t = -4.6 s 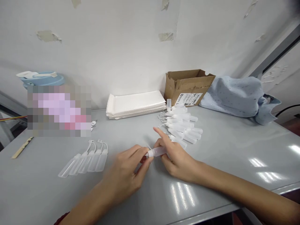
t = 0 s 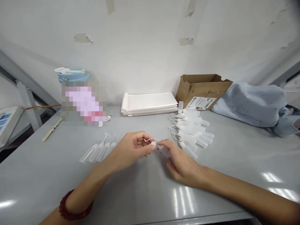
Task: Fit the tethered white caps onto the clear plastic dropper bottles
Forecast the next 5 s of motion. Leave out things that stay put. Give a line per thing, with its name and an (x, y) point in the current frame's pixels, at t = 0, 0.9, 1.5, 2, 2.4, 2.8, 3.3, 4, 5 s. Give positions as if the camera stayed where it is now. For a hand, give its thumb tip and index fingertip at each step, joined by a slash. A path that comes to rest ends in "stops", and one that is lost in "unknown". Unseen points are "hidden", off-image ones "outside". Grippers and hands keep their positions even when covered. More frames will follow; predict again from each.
clear dropper bottle with tether: (165, 151) (172, 152) (174, 155) (176, 156) (175, 156) (175, 156) (176, 156) (175, 158) (178, 149)
white nozzle cap: (153, 144) (163, 152) (165, 156) (166, 155) (166, 156) (167, 154) (166, 154) (166, 158) (163, 149)
left hand: (156, 146)/(155, 146) (166, 153)/(166, 154) (162, 158)/(168, 156) (168, 158)/(169, 156) (166, 158)/(169, 158) (164, 156)/(169, 160) (166, 156)/(169, 155) (166, 156)/(165, 162) (162, 146)/(162, 165)
right hand: (172, 161)/(157, 145) (175, 154)/(163, 149) (177, 161)/(163, 149) (177, 162)/(166, 150) (175, 158)/(163, 149) (178, 160)/(166, 154) (176, 160)/(170, 152) (175, 163)/(167, 157) (176, 153)/(170, 146)

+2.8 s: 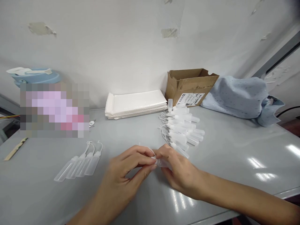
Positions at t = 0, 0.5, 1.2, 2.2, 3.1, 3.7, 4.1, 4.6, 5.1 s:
clear dropper bottle with tether: (162, 163) (163, 163) (162, 166) (163, 156) (181, 115) (181, 113) (181, 113) (181, 113) hidden
white nozzle cap: (154, 161) (153, 161) (154, 164) (150, 155) (173, 117) hidden hidden hidden hidden
left hand: (151, 164)/(157, 168) (153, 163)/(156, 162) (153, 162)/(154, 169) (148, 153)/(149, 174) (112, 131)/(111, 123) (91, 131)/(98, 124) (98, 129)/(96, 122) (90, 129)/(90, 127) (92, 131)/(98, 126)
right hand: (168, 164)/(153, 161) (165, 164)/(157, 159) (165, 168)/(155, 164) (164, 159)/(156, 152) (177, 121)/(174, 118) (179, 124)/(177, 124) (178, 125)/(177, 125) (177, 126)/(176, 125) (122, 156)/(117, 142)

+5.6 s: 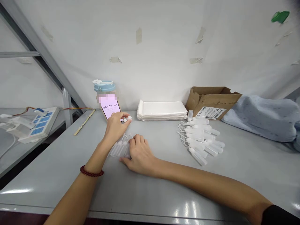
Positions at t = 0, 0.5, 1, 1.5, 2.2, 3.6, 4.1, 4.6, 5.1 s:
clear dropper bottle with tether: (128, 151) (164, 150) (180, 152) (180, 156) (181, 157) (181, 159) (181, 152) (181, 154) (184, 150)
white nozzle cap: (129, 118) (151, 130) (173, 148) (176, 153) (177, 152) (175, 158) (172, 151) (173, 154) (174, 151)
left hand: (130, 120)/(130, 117) (154, 133)/(151, 130) (175, 149)/(177, 149) (177, 155)/(176, 154) (176, 156)/(182, 159) (173, 160)/(171, 163) (173, 152)/(167, 165) (174, 151)/(167, 165) (170, 152)/(166, 156)
right hand: (120, 160)/(128, 147) (158, 163)/(160, 142) (178, 156)/(174, 145) (181, 161)/(174, 152) (181, 161)/(176, 154) (179, 162)/(176, 154) (183, 155)/(180, 153) (183, 159)/(182, 158) (181, 149)/(182, 149)

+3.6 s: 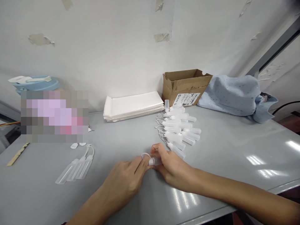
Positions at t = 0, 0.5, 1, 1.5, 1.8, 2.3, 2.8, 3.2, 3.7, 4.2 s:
clear dropper bottle with tether: (157, 161) (154, 156) (153, 160) (158, 152) (178, 117) (176, 113) hidden hidden hidden hidden
clear dropper bottle with tether: (85, 167) (85, 167) (85, 167) (85, 167) (85, 167) (85, 167) (85, 167) (86, 170) (122, 156) (147, 151)
white nozzle cap: (151, 162) (145, 156) (145, 161) (148, 155) (168, 115) hidden hidden hidden hidden hidden
white nozzle cap: (74, 146) (74, 146) (74, 146) (74, 146) (72, 146) (70, 146) (75, 143) (72, 134) (98, 135) (135, 148)
left hand: (148, 166)/(147, 168) (145, 158)/(140, 176) (145, 158)/(138, 177) (142, 159)/(140, 163) (104, 134)/(105, 137) (73, 144)/(72, 146) (79, 142)/(77, 138) (77, 131)/(76, 129) (105, 135)/(103, 130) (138, 149)/(137, 144)
right hand: (157, 164)/(152, 156) (157, 158)/(153, 158) (156, 166)/(153, 166) (153, 154)/(156, 151) (175, 120)/(175, 117) (173, 121)/(174, 122) (106, 171)/(111, 156) (69, 187)/(89, 160) (121, 167)/(116, 147) (146, 158)/(139, 148)

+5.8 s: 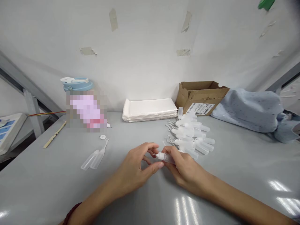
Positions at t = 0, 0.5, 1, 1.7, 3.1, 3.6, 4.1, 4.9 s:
clear dropper bottle with tether: (168, 158) (167, 160) (166, 161) (166, 163) (165, 173) (168, 178) (198, 115) (168, 124)
white nozzle cap: (160, 156) (160, 159) (159, 158) (160, 161) (162, 172) (160, 169) (191, 110) hidden
left hand: (161, 161)/(162, 151) (159, 163)/(163, 159) (161, 160)/(160, 165) (161, 157)/(157, 172) (165, 175)/(164, 184) (164, 169)/(159, 182) (152, 148)/(153, 157) (125, 137)/(125, 138)
right hand: (168, 161)/(162, 156) (166, 164)/(162, 159) (168, 163)/(163, 159) (159, 163)/(170, 163) (162, 165)/(172, 173) (161, 160)/(165, 169) (197, 121)/(193, 117) (163, 196)/(160, 196)

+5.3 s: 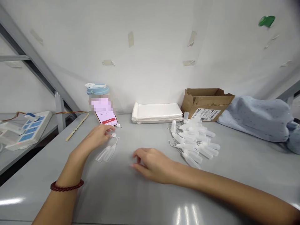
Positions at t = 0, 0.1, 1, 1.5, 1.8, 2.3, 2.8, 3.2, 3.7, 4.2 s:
clear dropper bottle with tether: (110, 154) (110, 154) (148, 149) (169, 166) (170, 164) (170, 163) (171, 166) (172, 163) (173, 164) (172, 168)
white nozzle cap: (114, 135) (113, 135) (134, 141) (161, 156) (165, 160) (164, 159) (165, 161) (166, 159) (167, 159) (168, 163)
left hand: (112, 134)/(115, 131) (114, 136)/(115, 134) (138, 142)/(137, 141) (165, 158)/(165, 161) (167, 163)/(166, 166) (166, 161)/(166, 165) (166, 163)/(170, 165) (166, 161)/(164, 156) (167, 163)/(168, 158) (168, 160)/(165, 169)
right hand: (133, 166)/(133, 159) (117, 165)/(123, 152) (150, 158)/(144, 141) (175, 176)/(163, 160) (172, 167)/(164, 158) (174, 171)/(165, 159) (168, 169)/(165, 159) (168, 163)/(164, 158) (169, 164)/(168, 171) (169, 170)/(169, 174)

